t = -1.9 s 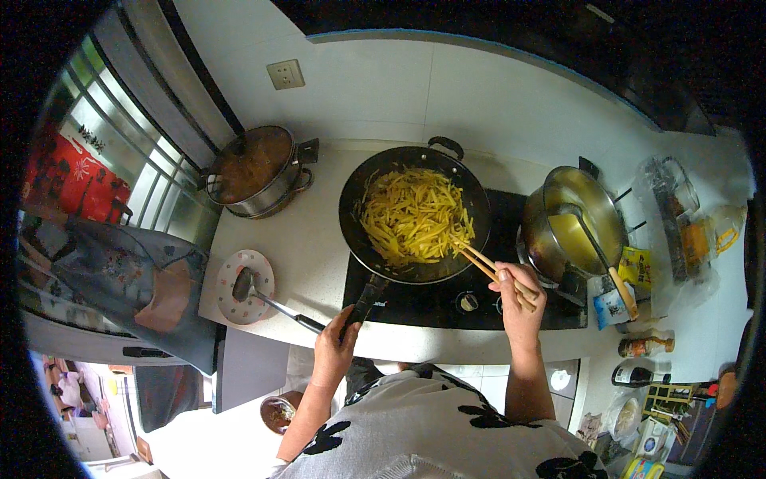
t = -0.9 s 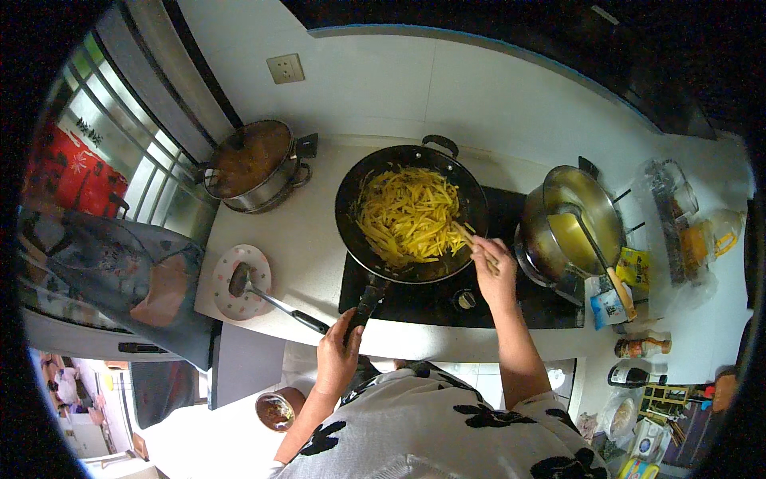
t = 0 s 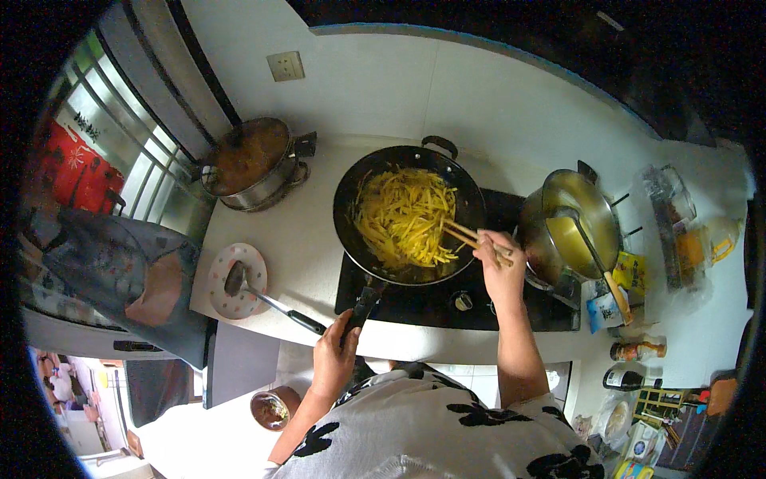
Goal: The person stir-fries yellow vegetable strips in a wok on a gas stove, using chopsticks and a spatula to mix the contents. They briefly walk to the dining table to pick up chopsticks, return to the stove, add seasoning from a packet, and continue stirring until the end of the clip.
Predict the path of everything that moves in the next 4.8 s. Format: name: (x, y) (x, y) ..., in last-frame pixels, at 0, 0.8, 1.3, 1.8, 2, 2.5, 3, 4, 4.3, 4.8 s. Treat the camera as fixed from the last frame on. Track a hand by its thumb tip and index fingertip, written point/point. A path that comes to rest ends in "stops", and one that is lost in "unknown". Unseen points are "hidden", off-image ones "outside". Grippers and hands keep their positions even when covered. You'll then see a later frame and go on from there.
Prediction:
pair of wooden chopsticks: (476, 241) (488, 242) (442, 255) (463, 257) (449, 256) (472, 245) (435, 266) (472, 264) (476, 265) (477, 255)
black wok with yellow vegetable strips: (409, 214) (409, 216) (409, 216) (408, 216) (412, 215) (405, 216) (409, 215) (403, 217) (398, 224) (393, 220)
left hand: (357, 330)/(349, 313) (355, 332)/(348, 315) (355, 331)/(347, 314) (357, 332)/(349, 315) (358, 331)/(351, 314) (357, 332)/(350, 314) (360, 332)/(353, 313) (370, 325)/(361, 309) (374, 322)/(362, 305) (366, 327)/(355, 310)
right hand: (481, 237)/(477, 233) (494, 234)/(489, 235) (444, 256)/(437, 250) (465, 246)/(462, 245) (449, 256)/(448, 253) (473, 240)/(470, 236) (440, 264)/(438, 257) (489, 266)/(483, 257) (500, 260)/(492, 258) (502, 257)/(493, 251)

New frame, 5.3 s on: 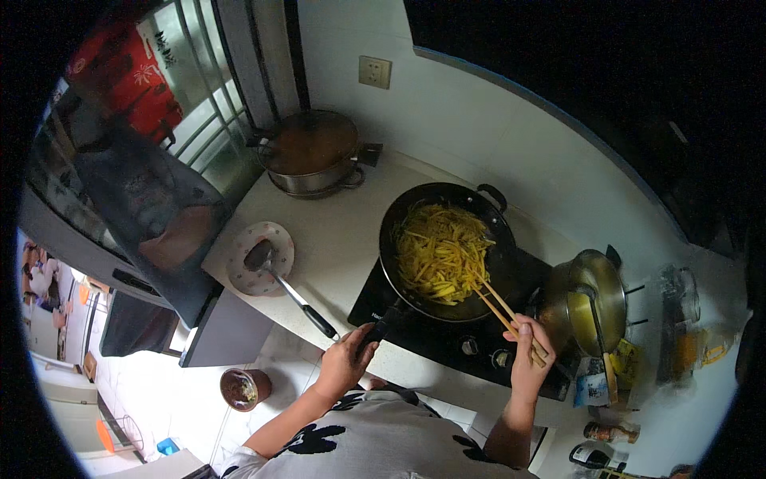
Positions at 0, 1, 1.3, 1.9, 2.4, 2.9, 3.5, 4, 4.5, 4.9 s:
pair of wooden chopsticks: (509, 317) (508, 321) (508, 324) (509, 318) (494, 303) (502, 322) (417, 262) (472, 245) (475, 267) (482, 284)
left hand: (376, 345)/(370, 326) (375, 344)/(370, 325) (377, 345)/(371, 325) (384, 342)/(376, 324) (388, 342)/(378, 323) (373, 348)/(365, 331) (376, 352)/(376, 341) stops
right hand: (525, 325)/(518, 318) (524, 330)/(519, 321) (525, 331)/(520, 321) (532, 321)/(522, 314) (530, 313)/(520, 307) (523, 328)/(512, 316) (422, 265)/(423, 257) (468, 241)/(468, 234) (484, 273)/(481, 265) (482, 296)/(479, 284)

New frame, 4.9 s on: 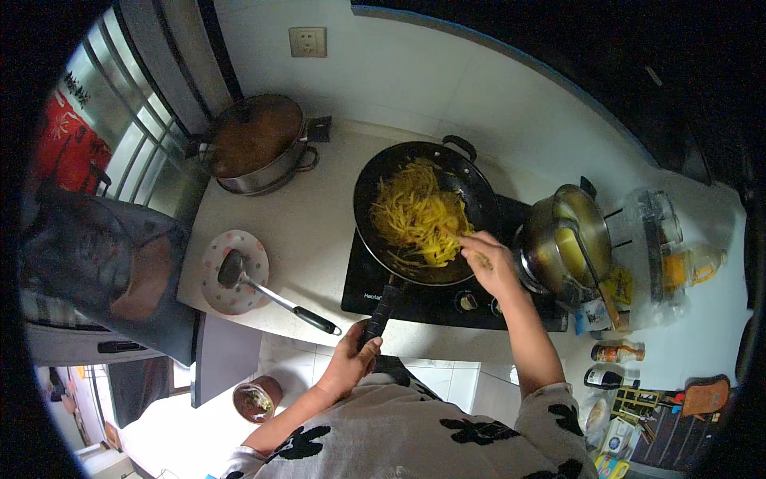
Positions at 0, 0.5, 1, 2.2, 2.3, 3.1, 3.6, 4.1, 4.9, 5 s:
pair of wooden chopsticks: (467, 243) (472, 239) (477, 257) (219, 315) (209, 307) (207, 274) (216, 304) hidden hidden hidden
left hand: (381, 340)/(376, 326) (377, 340)/(373, 326) (370, 337)/(371, 330) (279, 377)/(296, 375) (275, 386)/(291, 383) (267, 398)/(282, 394) (271, 391)/(284, 390) (334, 385)/(339, 384) outside outside
right hand: (468, 254)/(463, 243) (478, 246)/(474, 236) (477, 259)/(476, 247) (246, 338)/(235, 328) (236, 331)/(224, 321) (234, 303)/(226, 295) (221, 355)/(211, 341) (401, 390)/(402, 394) outside outside

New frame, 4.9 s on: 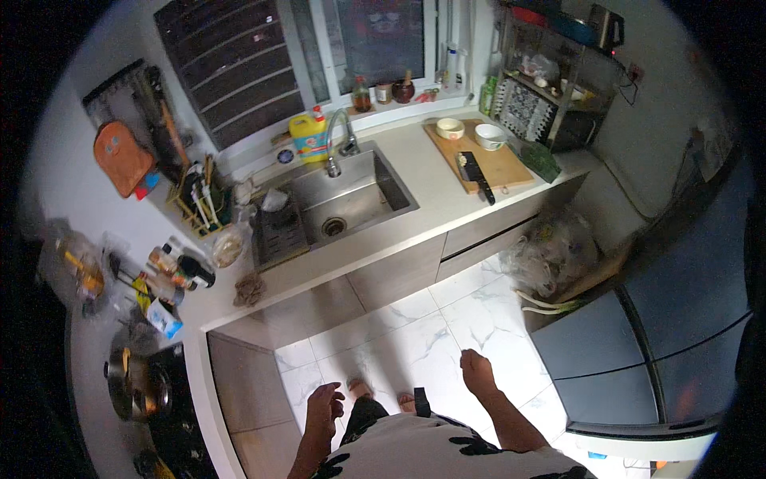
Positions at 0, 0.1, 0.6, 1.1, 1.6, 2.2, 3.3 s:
pale yellow bowl: (450, 128) (450, 128) (450, 128) (450, 128) (442, 135) (424, 156) (381, 156)
left hand: (332, 387)/(340, 387) (340, 377)/(348, 377) (350, 303)/(356, 306) (346, 279)/(351, 283) (364, 263)/(367, 270) (356, 253)/(361, 255) (248, 261)/(247, 260)
right hand: (460, 355)/(461, 363) (467, 355)/(467, 364) (457, 249)/(454, 253) (458, 146)/(454, 154) (448, 148)/(446, 150) (433, 172)/(432, 176) (324, 218)/(325, 227)

